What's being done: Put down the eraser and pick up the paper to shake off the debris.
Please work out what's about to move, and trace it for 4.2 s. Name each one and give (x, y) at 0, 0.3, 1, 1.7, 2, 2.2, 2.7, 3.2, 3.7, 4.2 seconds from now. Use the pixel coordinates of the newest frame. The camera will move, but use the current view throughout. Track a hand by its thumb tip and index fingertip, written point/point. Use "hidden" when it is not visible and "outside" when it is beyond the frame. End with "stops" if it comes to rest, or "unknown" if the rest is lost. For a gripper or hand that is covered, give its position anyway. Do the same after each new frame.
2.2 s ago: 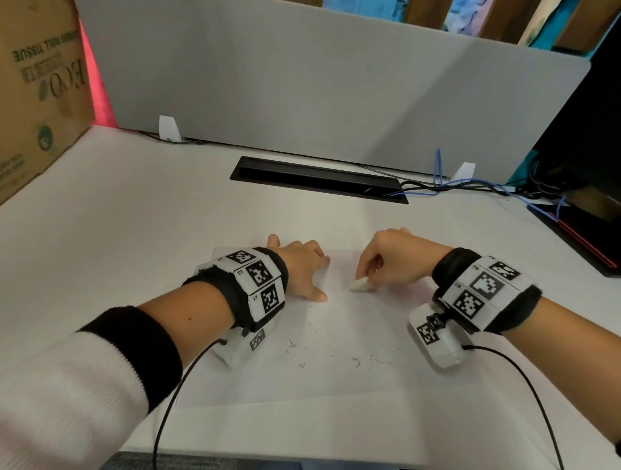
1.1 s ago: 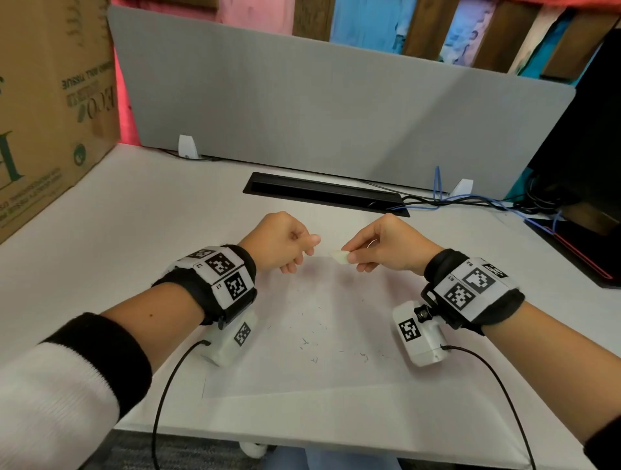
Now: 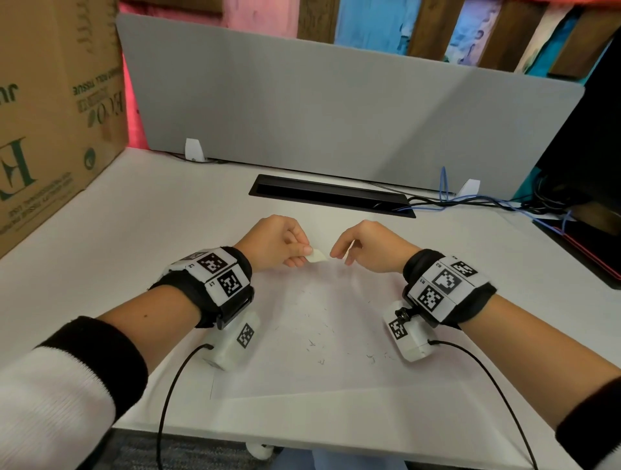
small white eraser: (316, 256) (296, 244) (249, 228) (248, 234) (248, 234) (248, 234) (248, 234) hidden hidden hidden
white sheet of paper: (332, 322) (332, 322) (332, 322) (332, 322) (334, 318) (333, 314) (335, 312) (336, 307) (345, 280) (331, 281)
gray eraser debris: (340, 355) (340, 355) (340, 355) (340, 355) (340, 355) (340, 355) (340, 355) (340, 355) (355, 332) (335, 318)
left hand: (310, 248)/(307, 247) (283, 235)/(288, 235) (249, 226)/(236, 221) (258, 302)/(237, 289) (259, 298)/(236, 280) (260, 294)/(241, 274) (262, 283)/(256, 281) (259, 293)/(265, 274) (297, 237)/(307, 220) (273, 250)/(280, 226)
right hand: (357, 250)/(332, 258) (333, 260)/(321, 259) (343, 271)/(313, 267) (409, 321)/(435, 313) (408, 323)/(433, 310) (408, 321)/(427, 305) (404, 323)/(424, 303) (410, 311)/(437, 258) (403, 246)/(400, 247) (392, 257)/(394, 264)

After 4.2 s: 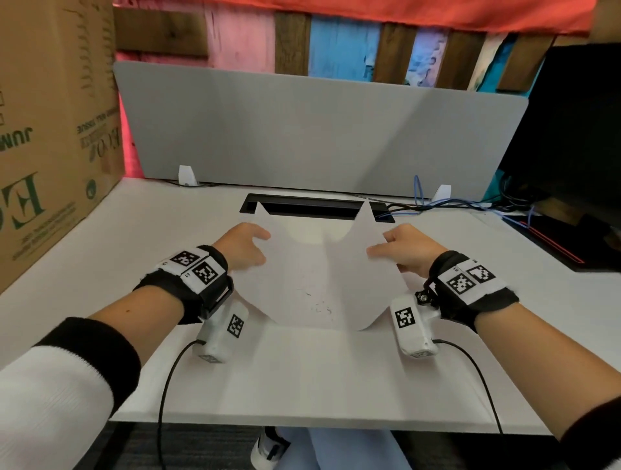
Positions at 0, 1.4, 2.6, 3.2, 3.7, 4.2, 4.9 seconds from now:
white sheet of paper: (315, 276) (317, 214) (333, 210) (328, 215) (312, 207) (318, 215) (333, 206)
gray eraser debris: (318, 304) (311, 293) stops
left hand: (263, 257)/(269, 235) (250, 233)/(245, 226) (327, 238)/(307, 209) (336, 253)/(338, 269) (354, 229)/(339, 261) (346, 218)/(335, 235) (261, 202)/(220, 190)
right hand: (370, 254)/(372, 260) (378, 244)/(379, 235) (395, 226)/(393, 220) (395, 221)/(394, 216) (382, 217)/(382, 212) (383, 211)/(381, 208) (398, 202)/(399, 192)

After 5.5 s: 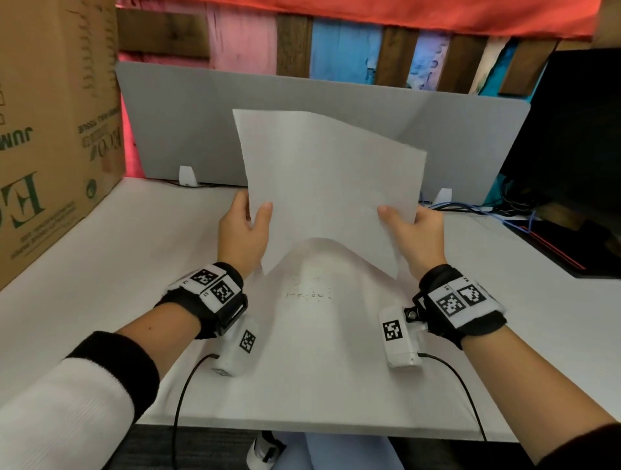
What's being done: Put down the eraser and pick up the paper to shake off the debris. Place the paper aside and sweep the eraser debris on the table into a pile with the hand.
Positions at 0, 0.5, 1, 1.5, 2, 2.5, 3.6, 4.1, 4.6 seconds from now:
white sheet of paper: (328, 186) (326, 202) (307, 187) (287, 185) (248, 193) (252, 215) (260, 217) (264, 214) (262, 224)
left hand: (266, 201)/(265, 199) (264, 211)/(267, 210) (217, 207)/(217, 210) (235, 221)/(230, 214) (204, 237)/(205, 231) (217, 235)/(207, 237) (237, 243)/(235, 237) (255, 238)/(253, 236) (286, 266)/(281, 264)
right hand: (381, 209)/(380, 220) (374, 218)/(375, 215) (384, 190)/(394, 187) (371, 198)/(365, 206) (313, 241)/(325, 252) (302, 242)/(303, 262) (294, 241)/(295, 256) (294, 247)/(301, 256) (321, 245)/(322, 261)

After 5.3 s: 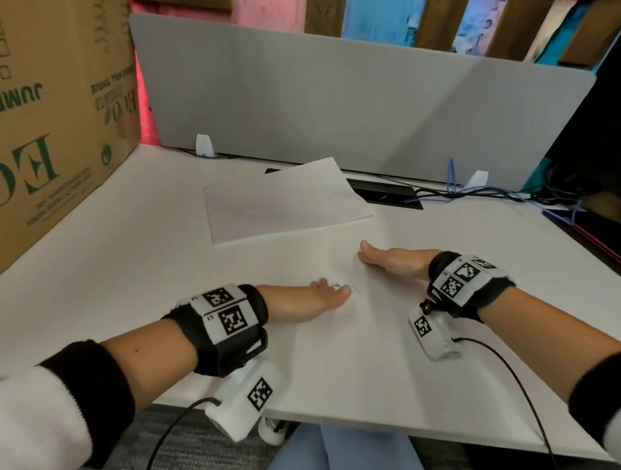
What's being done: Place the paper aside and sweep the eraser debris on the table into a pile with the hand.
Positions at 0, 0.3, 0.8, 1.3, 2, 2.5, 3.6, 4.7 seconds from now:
gray eraser debris: (340, 287) (326, 295) (330, 301) (337, 316) stops
left hand: (346, 288)/(333, 284) (304, 292)/(289, 264) (306, 289)/(287, 264) (300, 283)/(294, 258) (311, 281)/(309, 257) (290, 276)/(306, 255) (312, 284)/(327, 280) (313, 311)/(296, 287)
right hand: (359, 242)/(359, 259) (346, 271)/(330, 285) (342, 295)/(338, 294) (344, 267)/(344, 262) (370, 310)/(366, 288) (366, 308)/(357, 292) (329, 234)/(331, 241) (378, 277)/(362, 286)

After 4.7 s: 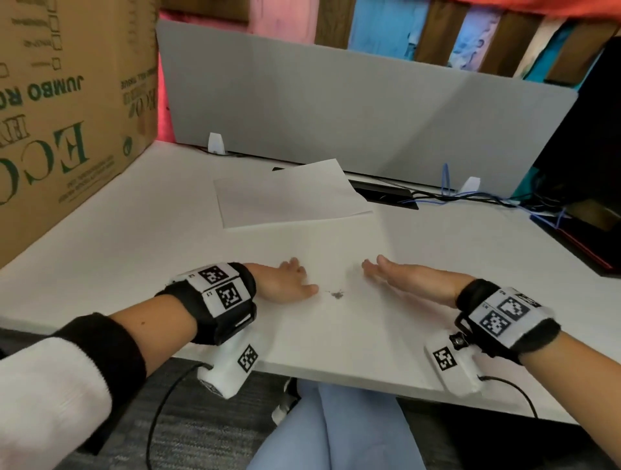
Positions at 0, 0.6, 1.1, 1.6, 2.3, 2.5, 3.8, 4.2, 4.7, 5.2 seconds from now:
left hand: (315, 285)/(299, 268) (323, 286)/(317, 275) (328, 264)/(322, 279) (334, 261)/(331, 274) (317, 271)/(308, 260) (349, 295)/(350, 294) (240, 242)/(240, 237) (171, 241)/(177, 233) (201, 254)/(198, 241) (222, 267)/(211, 244)
right hand: (374, 255)/(359, 268) (369, 272)/(366, 276) (347, 253)/(351, 250) (357, 260)/(360, 257) (356, 265)/(350, 296) (350, 233)/(349, 249) (331, 249)/(323, 243) (173, 272)/(192, 244) (264, 294)/(288, 264) (268, 293)/(288, 269)

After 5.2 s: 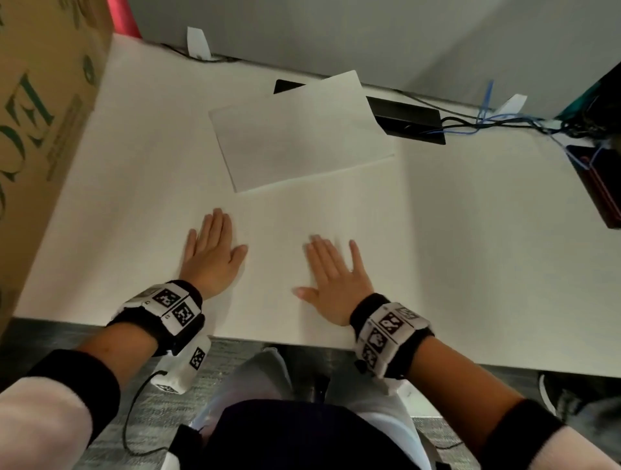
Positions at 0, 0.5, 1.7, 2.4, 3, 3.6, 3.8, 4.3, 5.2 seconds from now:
left hand: (243, 243)/(225, 214) (317, 256)/(297, 226) (339, 199)/(318, 181) (338, 234)/(331, 216) (384, 288)/(356, 247) (375, 255)/(349, 227) (405, 279)/(376, 248) (390, 278)/(362, 247) (346, 276)/(337, 245)
right hand: (294, 283)/(308, 243) (383, 247)/(392, 220) (400, 175)/(369, 194) (393, 262)/(355, 254) (479, 299)/(477, 270) (478, 302)/(479, 269) (468, 296)/(480, 269) (470, 297)/(480, 270) (356, 307)/(358, 266)

